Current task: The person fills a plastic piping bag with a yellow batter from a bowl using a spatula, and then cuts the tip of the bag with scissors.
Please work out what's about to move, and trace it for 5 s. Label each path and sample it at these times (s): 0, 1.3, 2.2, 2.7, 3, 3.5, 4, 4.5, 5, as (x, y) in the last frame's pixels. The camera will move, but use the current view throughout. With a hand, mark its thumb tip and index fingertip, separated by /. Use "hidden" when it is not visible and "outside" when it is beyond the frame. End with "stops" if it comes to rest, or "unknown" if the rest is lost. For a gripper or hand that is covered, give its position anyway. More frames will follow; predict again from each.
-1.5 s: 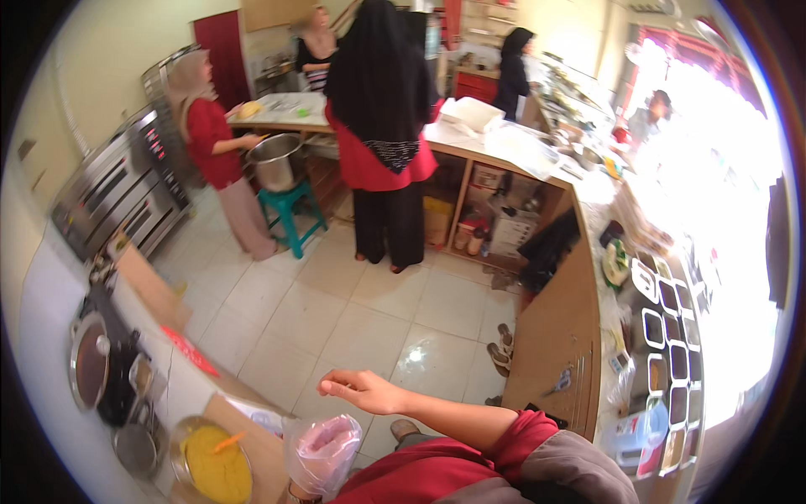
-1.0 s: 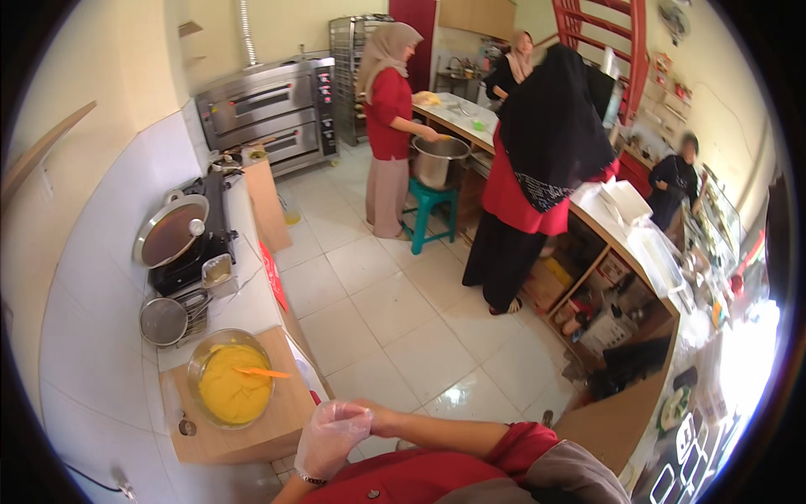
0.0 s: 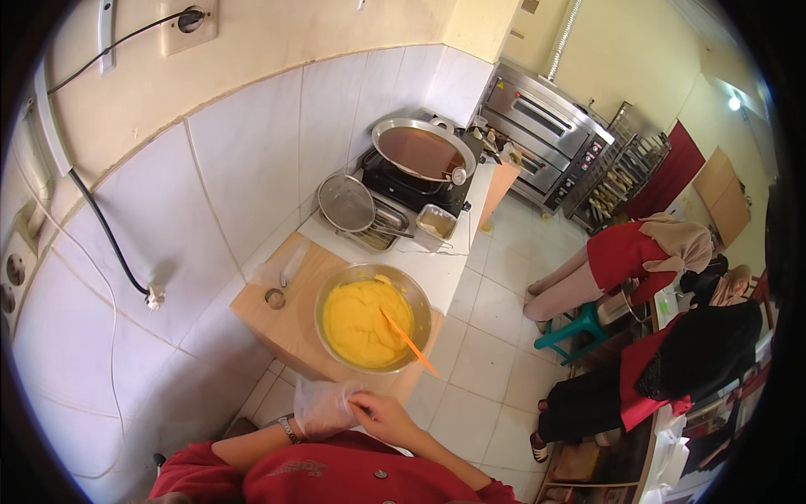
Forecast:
clear plastic piping bag: (325, 407) (315, 307) (306, 355) (295, 313) (305, 312) (308, 313) (312, 307) (334, 305) (369, 306)
orange spatula: (408, 341) (408, 341) (408, 341) (398, 332) (420, 324) (426, 340) (405, 348) (459, 295) (470, 275)
left hand: (373, 415)/(371, 399) (347, 317)/(355, 289) (340, 362)/(338, 345) (310, 286)/(300, 286) (326, 289)/(315, 288) (331, 292)/(322, 290) (337, 291)/(329, 288) (367, 305)/(360, 288) (417, 300)/(416, 269)
right hand: (350, 413)/(348, 406) (327, 323)/(334, 299) (374, 347)/(374, 347) (414, 361)/(419, 362) (440, 338)/(441, 332) (440, 344)/(449, 348) (412, 351)/(416, 361) (484, 308)/(487, 322) (503, 289)/(517, 291)

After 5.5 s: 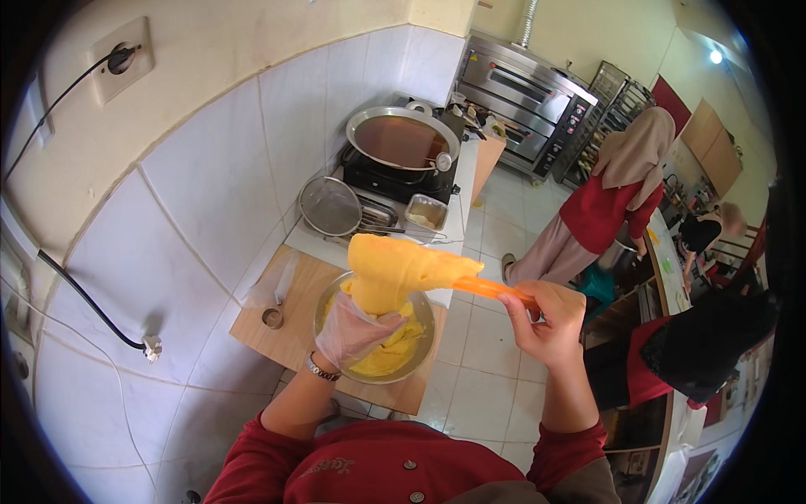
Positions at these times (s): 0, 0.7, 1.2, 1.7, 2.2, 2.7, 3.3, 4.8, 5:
clear plastic piping bag: (359, 325) (350, 332) (347, 334) (347, 336) (347, 340) (349, 352) (305, 360) (329, 350) (329, 349)
orange spatula: (463, 285) (448, 295) (425, 309) (426, 314) (427, 319) (429, 323) (433, 318) (419, 322) (414, 325)
left hand: (406, 320)/(400, 292) (400, 323)/(386, 289) (397, 322)/(385, 291) (397, 330)/(385, 299) (396, 337)/(385, 302) (403, 347)/(385, 305) (336, 357)/(317, 330) (375, 339)/(355, 311) (371, 339)/(347, 308)
right hand: (503, 295)/(519, 296) (488, 309)/(505, 306) (479, 319)/(496, 316) unknown

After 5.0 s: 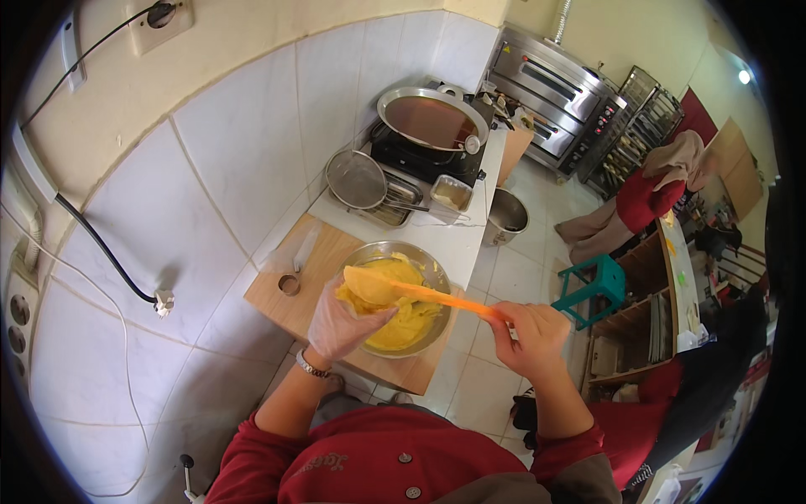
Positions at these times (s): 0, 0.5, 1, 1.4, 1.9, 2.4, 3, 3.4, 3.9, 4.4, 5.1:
clear plastic piping bag: (346, 315) (350, 319) (352, 319) (363, 319) (354, 315) (359, 326) (343, 317) (343, 310) (357, 328) (334, 304) (324, 310)
orange spatula: (435, 296) (441, 300) (444, 303) (447, 282) (411, 303) (443, 308) (440, 306) (479, 283) (433, 308) (485, 261) (431, 330)
left hand: (389, 308)/(368, 276) (402, 318)/(379, 279) (402, 327)/(388, 288) (405, 321)/(405, 287) (401, 309)/(395, 282) (416, 317)/(395, 283) (391, 304)/(370, 274) (382, 309)/(366, 277) (407, 329)/(399, 292) (366, 310)/(349, 273) (362, 315)/(348, 284)
right hand: (490, 315)/(501, 311) (496, 321)/(507, 317) (505, 320)/(516, 316) (492, 314)/(493, 306) (457, 330)/(447, 314) (490, 322)/(475, 307) (481, 327)/(469, 310) (521, 308)/(515, 295) (470, 305)/(467, 311) (519, 278)/(523, 287) (448, 336)/(459, 340)

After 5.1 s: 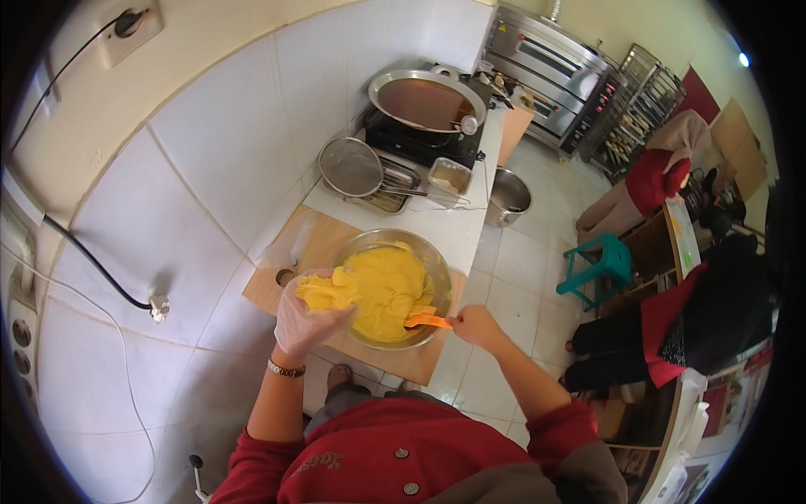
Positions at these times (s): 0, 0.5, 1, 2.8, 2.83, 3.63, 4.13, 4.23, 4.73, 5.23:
clear plastic piping bag: (316, 306) (316, 304) (339, 302) (342, 313) (347, 314) (391, 296) (393, 253) (395, 249) (414, 226) (351, 233)
orange spatula: (429, 321) (444, 305) (435, 280) (446, 316) stops
left hand: (356, 310)/(340, 278) (352, 306)/(339, 278) (383, 302)/(360, 260) (375, 333)/(364, 284) (379, 335)/(369, 285) (422, 325)/(423, 268) (397, 286)/(405, 252) (393, 273)/(405, 250) (385, 225)/(387, 242) (297, 207)/(321, 202)
right hand: (450, 325)/(461, 328) (466, 323)/(467, 329) (493, 305)/(500, 298) (423, 307)/(414, 312) (418, 307)/(409, 315) (462, 250)/(460, 276) (455, 221)/(444, 240) (462, 216)/(457, 229) (440, 226)/(436, 227) (382, 227)/(376, 228)

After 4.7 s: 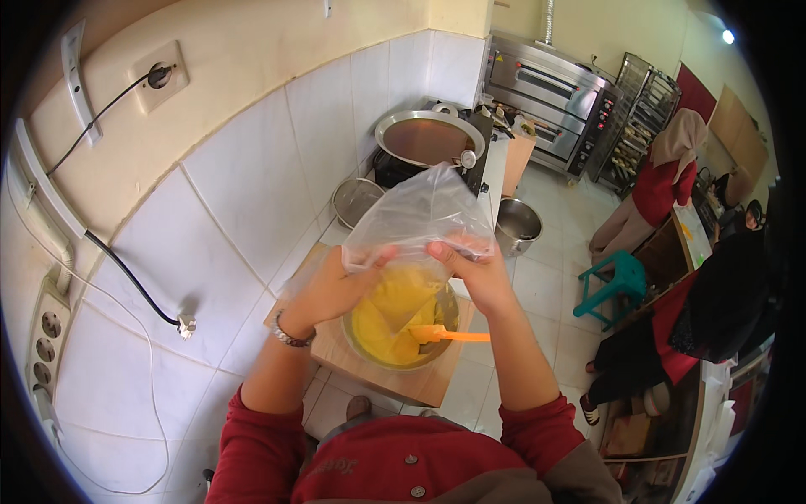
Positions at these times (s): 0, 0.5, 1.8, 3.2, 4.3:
clear plastic piping bag: (409, 252) (354, 259) (294, 332) (345, 282) (345, 289)
left hand: (384, 253)/(389, 268) (308, 238)/(329, 234) (304, 334)/(310, 333) (352, 293)/(353, 287) (337, 274)/(326, 269)
right hand: (431, 250)/(429, 252) (379, 252)/(375, 255) (314, 354)/(317, 336) (427, 404)/(443, 383) (434, 398)/(438, 392)

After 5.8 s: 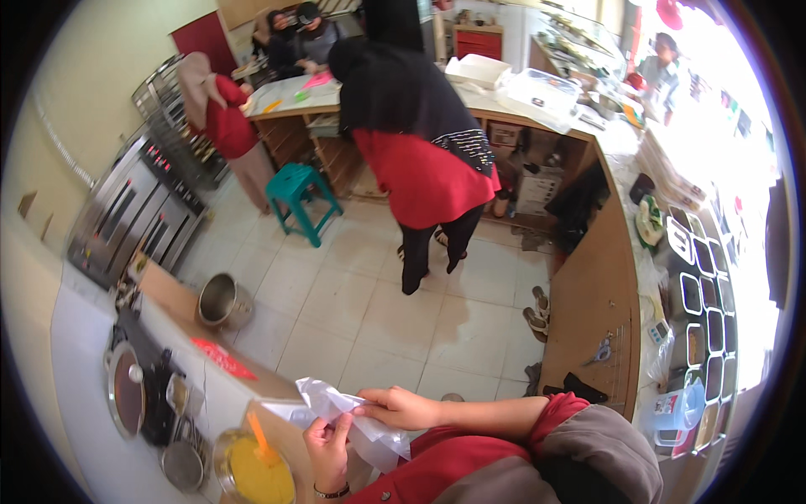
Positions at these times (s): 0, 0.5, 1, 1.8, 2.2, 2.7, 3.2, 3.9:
clear plastic piping bag: (353, 422) (438, 346) (446, 327) (458, 328) (479, 342) (469, 380) (433, 412) (435, 391)
left hand: (349, 417)/(345, 409) (428, 332)/(428, 336) (410, 298)/(423, 312) (422, 314)/(427, 312) (410, 311)/(398, 292) (452, 363)/(454, 361) (417, 381)/(418, 381) outside/(578, 483)
right hand: (358, 416)/(353, 406) (448, 342)/(445, 327) (491, 348)/(490, 341) (532, 332)/(526, 333) (539, 338)/(538, 337) (568, 352)/(564, 352) (594, 356)/(589, 358) (599, 359)/(597, 361)

